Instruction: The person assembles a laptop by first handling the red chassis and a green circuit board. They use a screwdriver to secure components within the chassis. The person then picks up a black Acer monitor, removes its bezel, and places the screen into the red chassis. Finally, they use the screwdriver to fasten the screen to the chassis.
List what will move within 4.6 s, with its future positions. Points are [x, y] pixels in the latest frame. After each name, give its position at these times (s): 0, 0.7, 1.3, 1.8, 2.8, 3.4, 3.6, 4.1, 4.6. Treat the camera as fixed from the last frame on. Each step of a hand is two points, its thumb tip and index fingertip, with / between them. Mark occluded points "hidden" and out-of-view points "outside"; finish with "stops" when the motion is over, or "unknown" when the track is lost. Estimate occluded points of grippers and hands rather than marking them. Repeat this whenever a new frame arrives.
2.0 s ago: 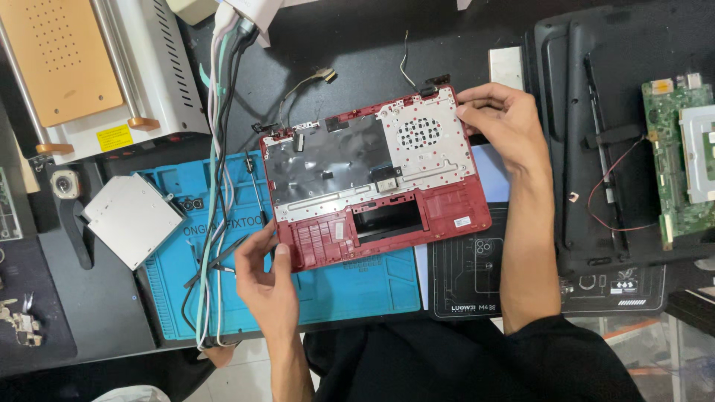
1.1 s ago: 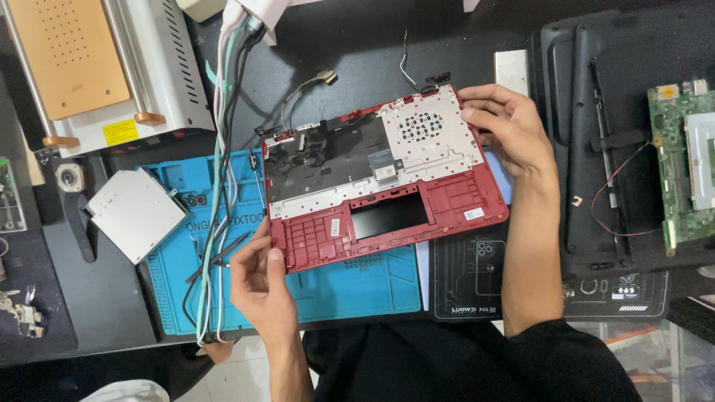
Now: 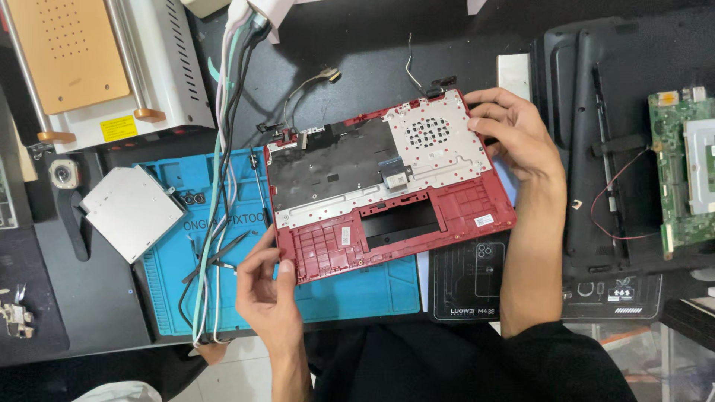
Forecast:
red laptop chassis: [388, 186] [386, 186] [389, 186] [390, 184] [388, 179] [391, 176] [388, 169] [366, 141] [374, 141]
left hand: [288, 260]/[278, 251] [298, 263]/[289, 254] [306, 266]/[295, 253] [294, 257]/[288, 247] [306, 266]/[272, 241] [304, 258]/[266, 236] [295, 253]/[259, 230] [244, 199]/[220, 193] [245, 186]/[217, 189]
right hand: [473, 124]/[467, 102] [474, 131]/[465, 103] [475, 128]/[466, 101] [476, 118]/[467, 98] [476, 109]/[451, 91] [482, 104]/[456, 92] [484, 98]/[456, 90] [458, 105]/[461, 77] [446, 102]/[452, 83]

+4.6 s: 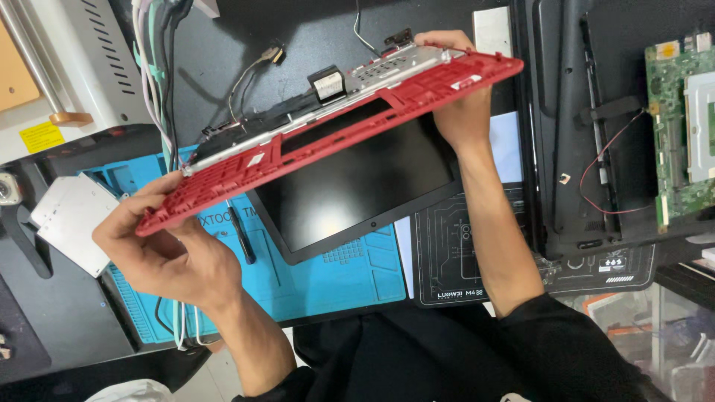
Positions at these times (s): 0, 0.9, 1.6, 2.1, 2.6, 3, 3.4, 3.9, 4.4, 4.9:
red laptop chassis: [332, 123] [349, 185] [324, 199] [318, 189] [424, 174] outside outside outside [690, 140] [657, 149]
left hand: [176, 196]/[149, 200] [275, 293]/[216, 273] [265, 300]/[231, 276] [229, 265]/[211, 240] [242, 207]/[242, 169] [371, 163]/[374, 133] [392, 174]/[397, 148] [337, 197]/[339, 178] [276, 195]/[251, 178] [277, 191]/[250, 172]
right hand: [416, 66]/[420, 42] [458, 78]/[442, 77] [437, 81]/[446, 55] [427, 81]/[409, 49] [519, 187]/[551, 106] [686, 227]/outside outside unknown

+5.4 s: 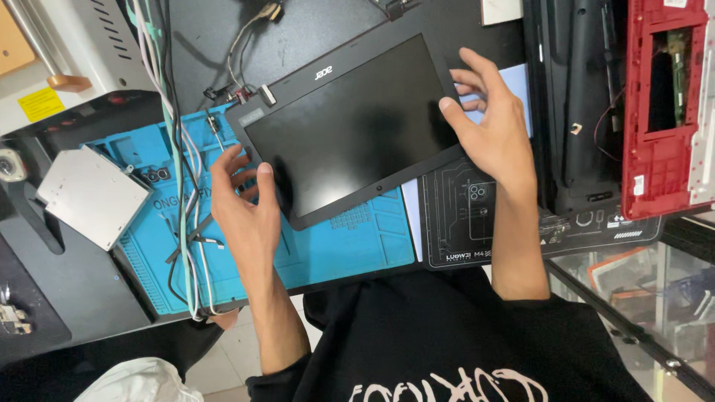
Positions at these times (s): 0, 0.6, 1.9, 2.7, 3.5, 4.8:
black Acer laptop screen with bezel: [352, 123] [378, 197] [439, 106] [464, 71] [407, 130] [360, 127]
left hand: [265, 165]/[236, 147] [160, 214]/[231, 192] [371, 219]/[353, 181] [283, 207]/[276, 203] [142, 203]/[159, 198] [281, 164]/[258, 152]
right hand: [447, 104]/[466, 53] [473, 127]/[457, 92] [570, 139]/[524, 108] [573, 84]/[521, 74] [508, 110]/[478, 97] [390, 206]/[384, 176]

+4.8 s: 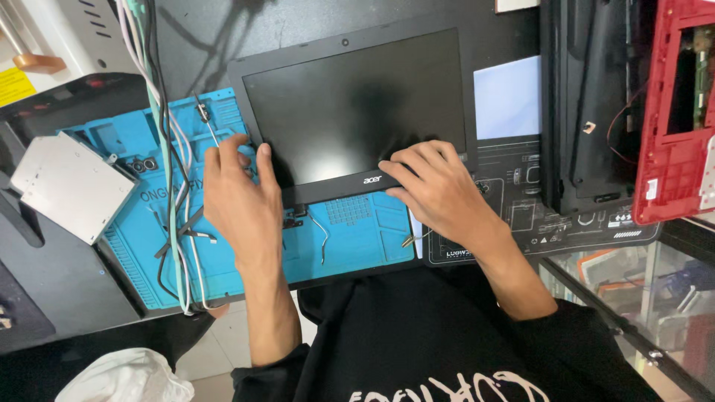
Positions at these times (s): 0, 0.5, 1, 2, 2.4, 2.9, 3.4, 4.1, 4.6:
left hand: [272, 149]/[247, 136] [345, 198]/[332, 164] [348, 199]/[338, 165] [361, 197]/[346, 169] [349, 204]/[330, 178] [350, 203]/[326, 179] [330, 207]/[304, 180] [316, 216]/[302, 191] [264, 222]/[289, 189]
right hand: [387, 195]/[381, 163] [391, 195]/[384, 164] [395, 192]/[389, 167] [361, 209]/[361, 175] [385, 204]/[403, 167] [401, 196]/[422, 156] [415, 196]/[436, 161] [335, 217]/[331, 190] [317, 215]/[304, 189]

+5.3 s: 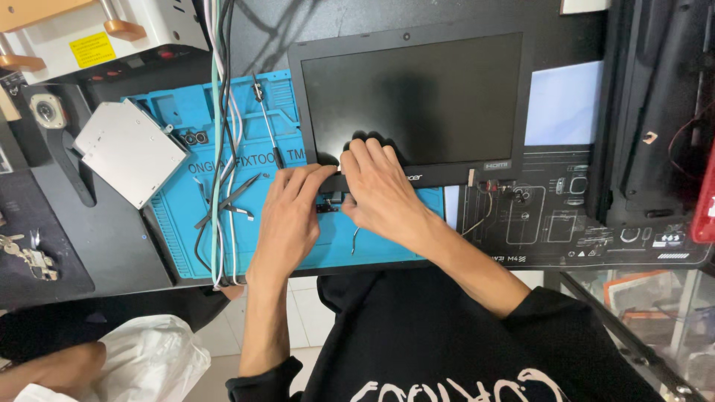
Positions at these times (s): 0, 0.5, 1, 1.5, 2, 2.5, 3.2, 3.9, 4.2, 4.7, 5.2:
left hand: [309, 205]/[332, 166] [319, 201]/[332, 171] [327, 184]/[334, 173] [352, 177]/[340, 170] [432, 188]/[419, 163] [432, 188]/[417, 163] [444, 190]/[432, 164] [450, 183]/[443, 159] [457, 184]/[446, 160] [496, 181]/[491, 151] [476, 183]/[490, 157]
right hand: [353, 197]/[346, 170] [350, 204]/[346, 176] [364, 201]/[354, 178] [424, 193]/[441, 159] [443, 192]/[463, 157] [455, 189]/[480, 159] [456, 192]/[474, 162] [480, 188]/[481, 155] [500, 196]/[500, 182] [492, 196]/[503, 193] [495, 192]/[510, 192]

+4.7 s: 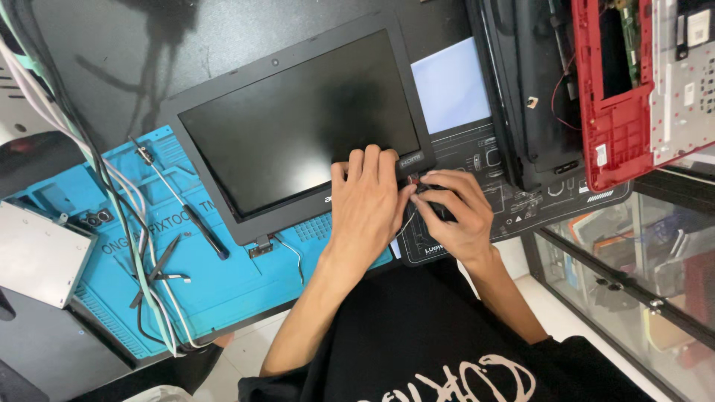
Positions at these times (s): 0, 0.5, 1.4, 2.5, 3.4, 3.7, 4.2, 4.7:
black Acer laptop screen with bezel: [302, 127] [305, 125] [305, 122] [304, 123] [315, 127] [312, 133] [310, 129] [316, 130]
left hand: [411, 185]/[395, 159] [395, 190]/[397, 163] [445, 152]/[420, 147] [445, 151]/[421, 144] [385, 202]/[371, 168] [379, 208]/[369, 174] [371, 191]/[366, 163] [345, 98]/[334, 45]
right hand: [416, 196]/[422, 193] [418, 191]/[428, 190] [434, 188]/[444, 188] [434, 185]/[441, 185] [450, 171]/[456, 147] [443, 91]/[423, 87] [381, 37]/[409, 17] [402, 43]/outside

